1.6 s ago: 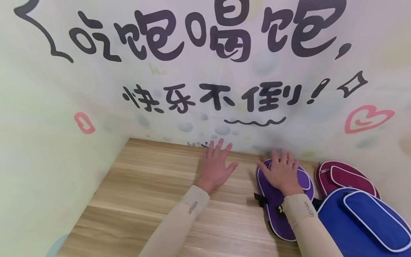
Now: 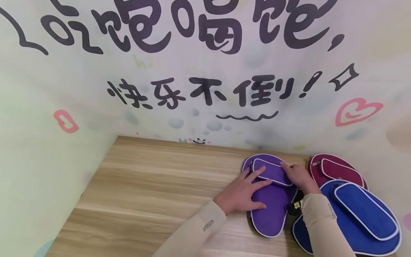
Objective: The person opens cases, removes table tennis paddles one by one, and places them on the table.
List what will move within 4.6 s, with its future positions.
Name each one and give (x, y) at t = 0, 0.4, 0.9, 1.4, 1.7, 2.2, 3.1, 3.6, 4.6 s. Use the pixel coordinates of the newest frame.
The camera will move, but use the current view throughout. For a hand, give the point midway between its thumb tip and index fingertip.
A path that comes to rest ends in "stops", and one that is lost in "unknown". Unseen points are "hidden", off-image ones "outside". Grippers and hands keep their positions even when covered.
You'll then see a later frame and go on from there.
purple paddle case: (270, 191) (257, 198) (244, 208) (242, 213) (241, 216) (240, 216) (240, 216) (240, 215) (236, 192)
left hand: (268, 193) (257, 199) (246, 212) (245, 222) (244, 226) (244, 226) (243, 227) (243, 226) (238, 195)
right hand: (284, 166) (268, 170) (257, 179) (254, 185) (253, 187) (236, 175) (208, 182) (218, 177) (251, 163)

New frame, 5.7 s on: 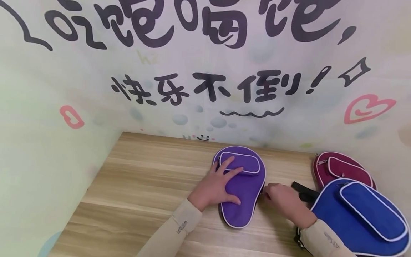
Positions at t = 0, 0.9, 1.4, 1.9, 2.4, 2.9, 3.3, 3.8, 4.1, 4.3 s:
purple paddle case: (240, 183) (239, 180) (240, 181) (239, 180) (239, 180) (239, 180) (242, 178) (232, 184) stops
left hand: (241, 185) (241, 183) (242, 183) (253, 193) (255, 198) (253, 195) (237, 183) (192, 161) (185, 168) (185, 169)
right hand: (265, 198) (227, 230) (228, 221) (271, 164) (260, 180) (262, 182) (269, 184) (275, 189) stops

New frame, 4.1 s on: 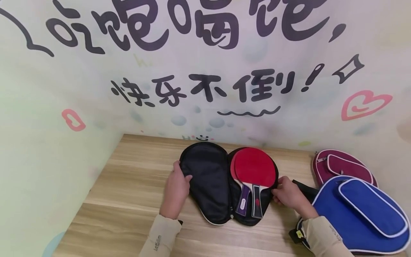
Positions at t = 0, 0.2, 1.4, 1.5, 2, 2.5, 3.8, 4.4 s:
red paddle with black handle: (256, 176) (256, 176) (256, 176) (255, 175) (250, 170) (246, 166) (158, 150) (157, 157)
left hand: (184, 167) (185, 169) (257, 199) (256, 201) (244, 191) (238, 178) (148, 169) (147, 171)

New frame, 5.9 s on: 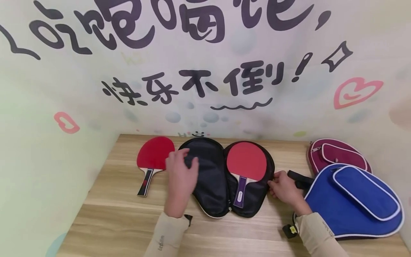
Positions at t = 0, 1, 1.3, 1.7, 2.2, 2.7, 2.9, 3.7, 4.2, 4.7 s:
red paddle with purple handle: (245, 169) (246, 169) (245, 167) (244, 165) (241, 164) (235, 161) (224, 158) (153, 152) (151, 156) (151, 157)
left hand: (192, 154) (241, 195) (239, 190) (235, 184) (232, 177) (223, 173) (211, 172) (145, 169) (144, 171) (145, 174)

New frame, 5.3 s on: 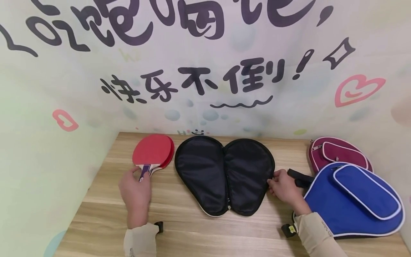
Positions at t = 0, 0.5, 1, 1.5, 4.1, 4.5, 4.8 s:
purple paddle case: (225, 176) (225, 176) (228, 175) (243, 174) (245, 176) stops
blue paddle case: (348, 201) (348, 201) (348, 201) (348, 201) (346, 203) (347, 204) (339, 198)
left hand: (143, 169) (175, 170) (190, 163) (233, 181) (307, 210) (307, 210) (303, 210)

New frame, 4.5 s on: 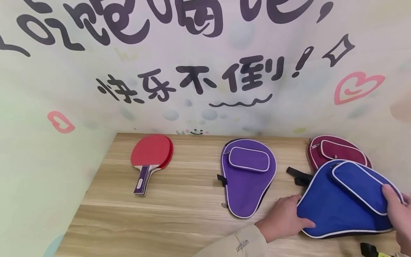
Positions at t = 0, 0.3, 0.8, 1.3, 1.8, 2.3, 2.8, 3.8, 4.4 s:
blue paddle case: (347, 201) (339, 196) (295, 168) (248, 168) (244, 171) stops
left hand: (308, 209) (304, 209) (270, 184) (234, 180) (229, 184) (225, 182) (246, 176) (252, 179) (250, 172)
right hand: (385, 189) (382, 177) (322, 139) (266, 132) (258, 137) unknown

